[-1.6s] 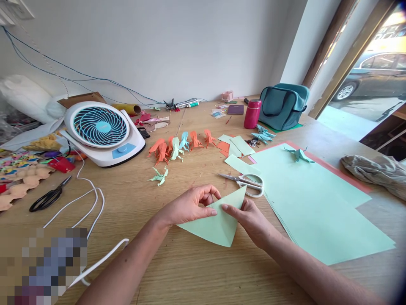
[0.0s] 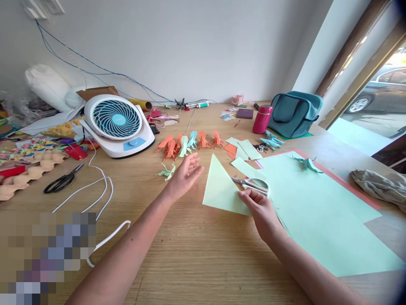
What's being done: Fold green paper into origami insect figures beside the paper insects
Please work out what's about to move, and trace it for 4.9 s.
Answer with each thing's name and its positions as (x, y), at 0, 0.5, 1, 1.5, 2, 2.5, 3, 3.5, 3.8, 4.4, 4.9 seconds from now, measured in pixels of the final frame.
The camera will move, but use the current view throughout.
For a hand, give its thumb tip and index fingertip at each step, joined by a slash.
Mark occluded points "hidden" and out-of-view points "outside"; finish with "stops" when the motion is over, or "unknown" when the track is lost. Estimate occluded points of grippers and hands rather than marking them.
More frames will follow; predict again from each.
light green folded paper triangle: (221, 190) (223, 179) (214, 179) (213, 178) (205, 172) (197, 167) (194, 167) stops
white-handled scissors: (252, 184) (252, 184) (252, 184) (252, 184) (247, 185) (232, 196) (227, 215) stops
left hand: (202, 167)/(202, 158) (231, 193)/(229, 187) (223, 187)/(221, 187) (225, 188)/(220, 186) (216, 183)/(211, 178) (212, 178)/(207, 177) stops
right hand: (240, 192)/(242, 202) (239, 193)/(236, 202) (226, 204)/(223, 209) (233, 198)/(229, 201) (255, 192)/(250, 185) (232, 200)/(230, 199) (221, 214)/(224, 225) (220, 215)/(219, 222) (220, 215)/(222, 225) stops

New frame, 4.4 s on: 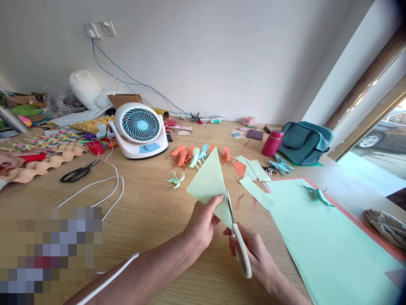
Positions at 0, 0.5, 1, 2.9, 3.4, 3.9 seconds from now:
light green folded paper triangle: (209, 182) (208, 181) (207, 182) (202, 143) (203, 148) (214, 164)
white-handled scissors: (238, 236) (238, 236) (236, 231) hidden hidden (261, 212)
right hand: (229, 232)/(231, 246) (229, 233)/(231, 247) (229, 231)/(232, 243) (204, 142)/(206, 149) (204, 146)/(205, 152) (217, 160)/(220, 170)

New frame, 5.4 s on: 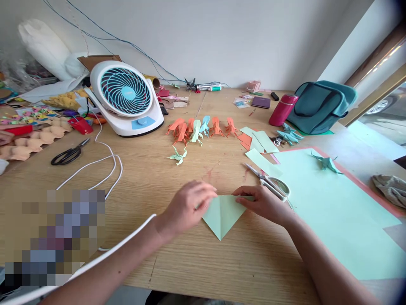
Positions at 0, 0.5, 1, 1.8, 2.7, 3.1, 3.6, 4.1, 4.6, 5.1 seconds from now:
light green folded paper triangle: (222, 213) (226, 210) (229, 209) (230, 206) (226, 208) (227, 206) (225, 207) stops
left hand: (207, 195)/(215, 194) (220, 224)/(229, 210) (222, 233)/(231, 205) (225, 234)/(231, 206) (215, 208)/(223, 198) (210, 200)/(220, 194) (210, 201)/(220, 196) (212, 201)/(220, 196) (216, 203)/(221, 196) (222, 217)/(221, 197)
right hand: (238, 199)/(234, 199) (246, 197)/(246, 190) (243, 195)/(244, 193) (245, 195)/(245, 189) (241, 202)/(237, 197) (241, 200)/(240, 191) (240, 203)/(231, 193) (240, 210)/(227, 203) (240, 211)/(225, 206) (240, 214)/(225, 207)

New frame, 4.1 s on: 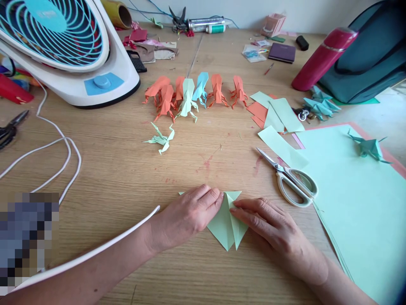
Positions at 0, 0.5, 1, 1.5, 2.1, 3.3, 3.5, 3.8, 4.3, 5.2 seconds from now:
left hand: (210, 206)/(222, 198) (216, 210)/(224, 198) (224, 227)/(224, 199) (226, 229)/(224, 202) (225, 229)/(230, 200) (223, 226)/(229, 202) (223, 226)/(229, 204) (223, 227)/(228, 204) (223, 226)/(230, 206) (224, 227)/(231, 206)
right hand: (251, 223)/(232, 213) (252, 228)/(230, 216) (252, 231)/(230, 218) (252, 232)/(229, 220) stops

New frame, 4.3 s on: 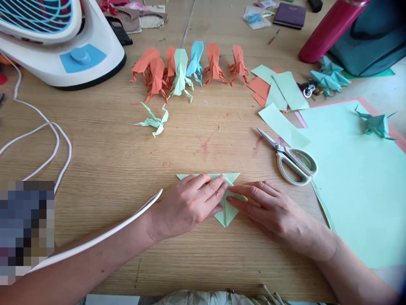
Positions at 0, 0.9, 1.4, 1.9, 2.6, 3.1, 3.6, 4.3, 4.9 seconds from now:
left hand: (221, 206)/(228, 187) (222, 207)/(229, 187) (222, 206)/(229, 188) (221, 206)/(228, 188) (219, 205)/(228, 199) (216, 207)/(227, 202) (217, 208)/(228, 200) (214, 206)/(227, 190) (211, 205)/(227, 190)
right hand: (248, 211)/(228, 204) (248, 212)/(227, 202) (245, 219)/(226, 211) (241, 228)/(229, 225) (242, 228)/(230, 229) (242, 230)/(229, 225) (241, 229)/(231, 228) (241, 227)/(234, 232) (242, 227)/(232, 228)

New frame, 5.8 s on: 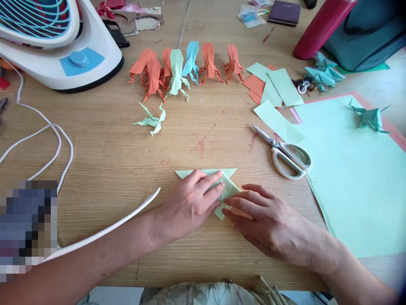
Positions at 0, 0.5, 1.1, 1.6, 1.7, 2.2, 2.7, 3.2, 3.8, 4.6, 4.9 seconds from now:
left hand: (219, 196)/(225, 189) (222, 206)/(225, 189) (227, 206)/(224, 189) (225, 207)/(223, 190) (225, 206)/(223, 190) (227, 207)/(227, 180) (226, 208)/(226, 182) (225, 206)/(227, 182) (224, 202)/(228, 183) (225, 203)/(227, 182) (225, 205)/(225, 183)
right hand: (237, 220)/(227, 220) (239, 222)/(226, 220) (247, 201)/(232, 195) (234, 196)/(223, 179) (234, 196)/(223, 179) (243, 191)/(230, 183) (243, 194)/(228, 186) (244, 193)/(228, 182) (249, 196)/(230, 186) (261, 197)/(245, 193) (243, 194)/(228, 190)

